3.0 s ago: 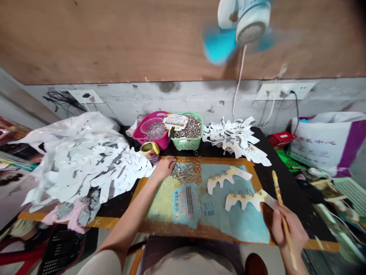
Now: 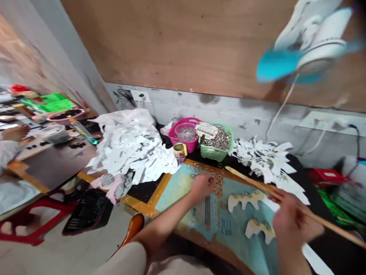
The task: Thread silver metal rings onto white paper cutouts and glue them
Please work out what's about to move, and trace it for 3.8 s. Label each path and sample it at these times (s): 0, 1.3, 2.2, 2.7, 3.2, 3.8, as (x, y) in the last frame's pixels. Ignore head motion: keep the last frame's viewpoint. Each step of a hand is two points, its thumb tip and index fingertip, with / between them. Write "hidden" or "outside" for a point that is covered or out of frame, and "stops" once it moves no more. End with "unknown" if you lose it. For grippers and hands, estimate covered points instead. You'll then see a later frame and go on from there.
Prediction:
wooden glue brush: hidden (218, 161) (234, 185) (238, 183) (234, 185) (229, 188)
white scalloped paper cutout: hidden (148, 198) (185, 187) (185, 185) (187, 190) (190, 204)
left hand: (214, 180)/(214, 181) (149, 183)/(139, 194) (192, 210)/(191, 200) (190, 203)/(193, 202) (178, 181)/(181, 180) (179, 173)/(183, 177)

